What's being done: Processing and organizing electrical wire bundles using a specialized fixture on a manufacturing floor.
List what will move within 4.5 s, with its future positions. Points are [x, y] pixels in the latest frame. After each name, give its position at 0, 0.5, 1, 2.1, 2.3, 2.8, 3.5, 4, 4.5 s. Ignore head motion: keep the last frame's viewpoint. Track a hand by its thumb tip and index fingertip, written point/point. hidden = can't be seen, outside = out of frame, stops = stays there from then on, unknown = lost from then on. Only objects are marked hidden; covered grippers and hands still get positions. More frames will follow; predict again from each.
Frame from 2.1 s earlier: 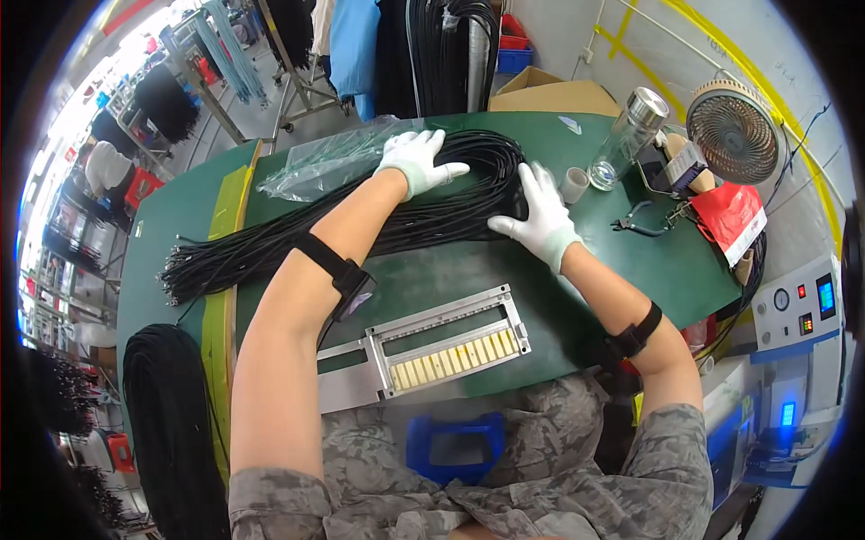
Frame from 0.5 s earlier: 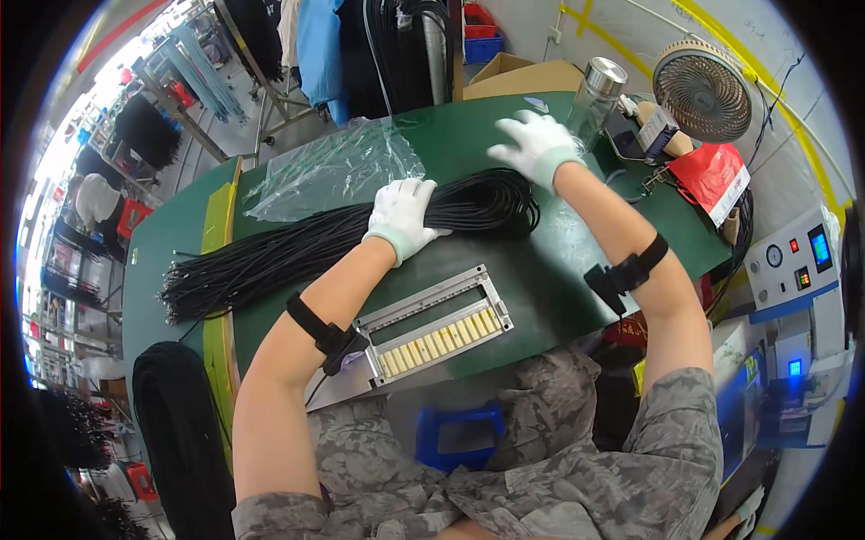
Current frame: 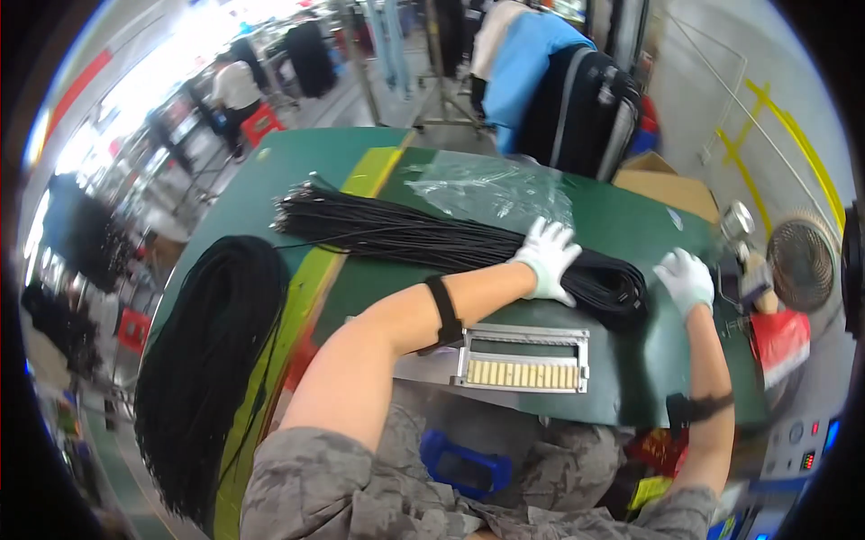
small roll of clear wrapping film: hidden [593, 310] [585, 325] [593, 236] [573, 234] [577, 253] [573, 257] [593, 250] hidden
left hand: [571, 300]/[576, 246] [581, 318]/[574, 315] [555, 318]/[554, 322] [550, 283]/[549, 291] [550, 276]/[552, 284] [558, 277]/[552, 280] [567, 276]/[558, 280] [566, 274]/[561, 277] [555, 253]/[558, 257]
right hand: [661, 274]/[673, 257] [587, 328]/[597, 279] [597, 325]/[575, 298] [580, 249]/[590, 227] [562, 240]/[579, 231] [567, 258]/[572, 266] [570, 243]/[572, 264] [594, 234]/[580, 250] [602, 235]/[579, 238]

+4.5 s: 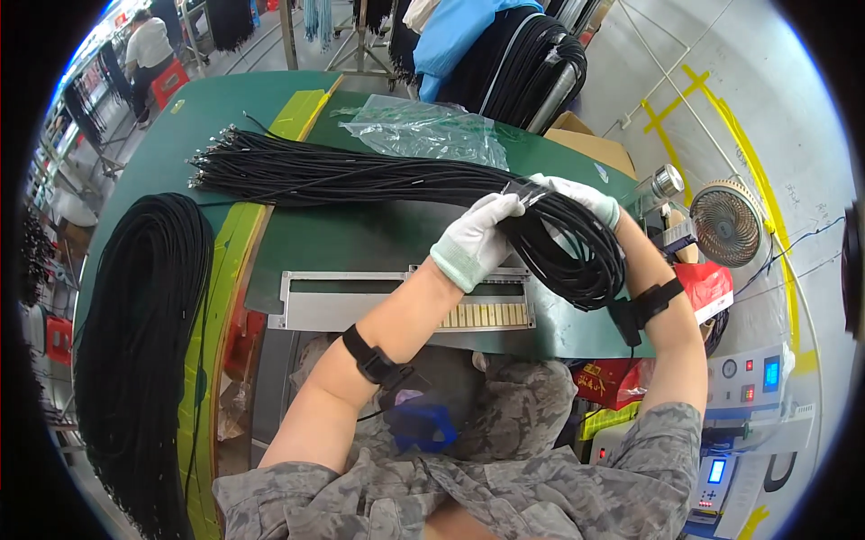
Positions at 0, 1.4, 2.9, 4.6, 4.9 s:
thick folded bundle of black cables: [406, 180] [374, 183] [393, 192] [399, 196] [383, 206]
small roll of clear wrapping film: hidden [496, 242] [519, 157] [516, 194] hidden
left hand: [508, 198]/[512, 202] [507, 180]/[511, 188] [486, 228]/[489, 222] [491, 209]/[500, 204] [501, 222]/[502, 205]
right hand: [550, 185]/[524, 187] [504, 251]/[506, 247] [516, 166]/[527, 164] [521, 187]/[524, 185] [488, 209]/[488, 208]

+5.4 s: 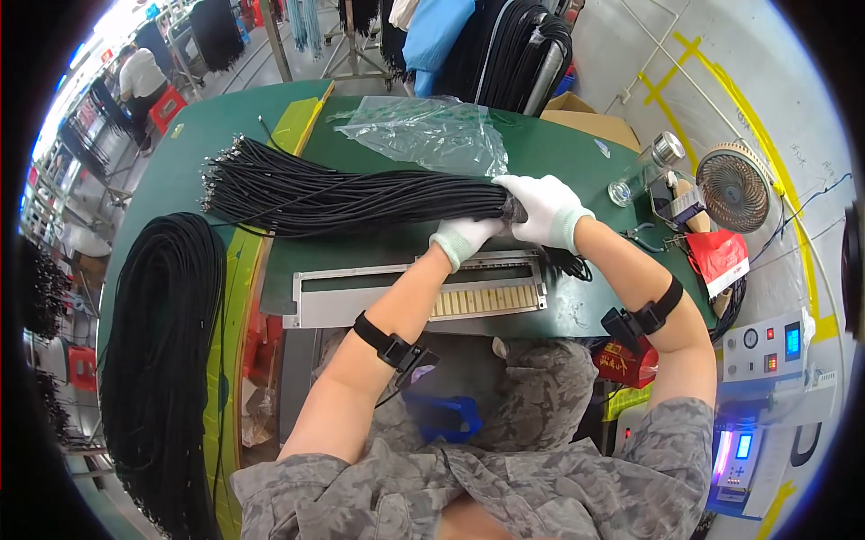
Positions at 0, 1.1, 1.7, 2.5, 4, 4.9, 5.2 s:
thick folded bundle of black cables: [392, 197] [392, 184] [374, 185] [338, 118] [199, 154] stops
left hand: [506, 224]/[502, 202] [459, 177]/[467, 166] [472, 211]/[491, 212] [164, 82]/[190, 73] [291, 335]/[280, 326] [187, 244]/[188, 247] [174, 251]/[179, 250]
right hand: [513, 225]/[498, 181] [534, 173]/[536, 143] [515, 215]/[516, 178] [480, 198]/[467, 135] [458, 258]/[450, 221] [457, 254]/[452, 221] unknown

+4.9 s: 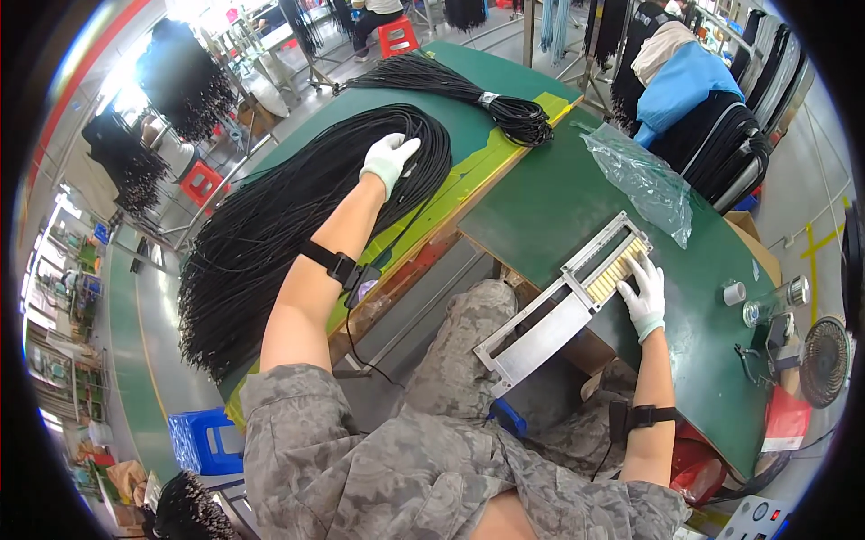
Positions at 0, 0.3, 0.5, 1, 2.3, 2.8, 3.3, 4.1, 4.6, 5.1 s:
thin looped bunch of black cables: hidden [353, 181] [353, 182] [352, 182] [296, 173] [370, 264] [376, 294] [394, 265] [371, 259] [606, 330]
left hand: [417, 141]/[413, 144] [401, 139]/[404, 142] [398, 140]/[402, 141] [408, 147]/[404, 146] [282, 75]/[292, 83] [467, 293]/[456, 271] [393, 241]/[369, 191] [305, 237]/[312, 226] [192, 200]/[201, 177] [440, 194]/[458, 183]

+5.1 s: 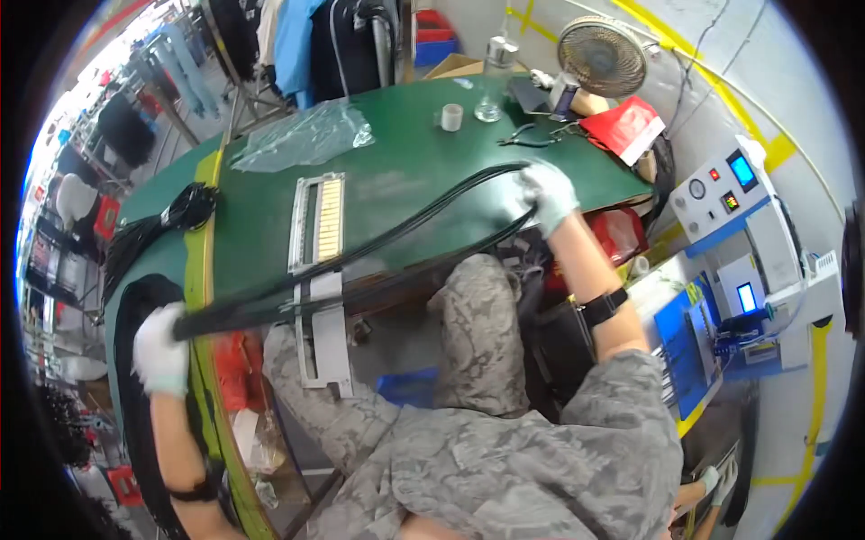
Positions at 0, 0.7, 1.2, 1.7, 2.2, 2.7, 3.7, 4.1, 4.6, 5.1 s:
thin looped bunch of black cables: [358, 274] [448, 203] [446, 204] [444, 204] [454, 202] [461, 197] [459, 197] [449, 202] [430, 206] [435, 204]
left hand: [180, 325]/[180, 307] [381, 225]/[376, 208] [381, 222]/[374, 208] [376, 223]/[372, 208] [319, 243]/[300, 211] [306, 257]/[284, 228] [309, 265]/[288, 236] [310, 262]/[307, 249] [313, 262]/[307, 266] [305, 261]/[306, 260]
right hand: [527, 168]/[523, 159] [396, 221]/[380, 196] [397, 217]/[382, 199] [392, 215]/[381, 200] [395, 212]/[393, 201] [405, 209]/[402, 198] [377, 194]/[378, 179] [372, 233]/[370, 227] [350, 258]/[353, 252] [365, 253]/[369, 249]

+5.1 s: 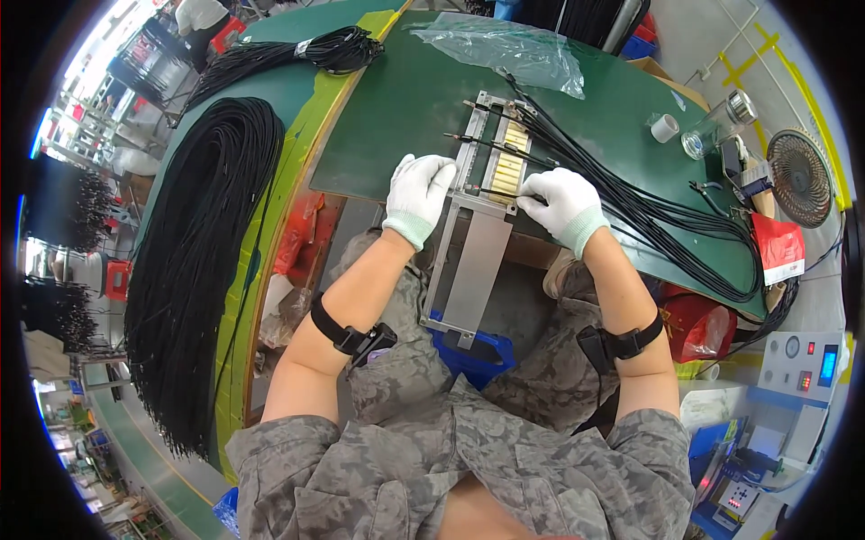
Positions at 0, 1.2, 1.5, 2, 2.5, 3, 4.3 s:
left hand: [451, 169]/[451, 167] [490, 187]/[482, 178] [453, 165]/[447, 164] [450, 164]/[449, 163] [491, 195]/[489, 176] [502, 208]/[500, 191] [452, 159]/[446, 157]
right hand: [522, 199]/[528, 197] [500, 192]/[499, 179] [525, 189]/[526, 181] [531, 184]/[538, 187] [524, 189]/[533, 191] [541, 167]/[546, 162] [539, 185]/[544, 184]

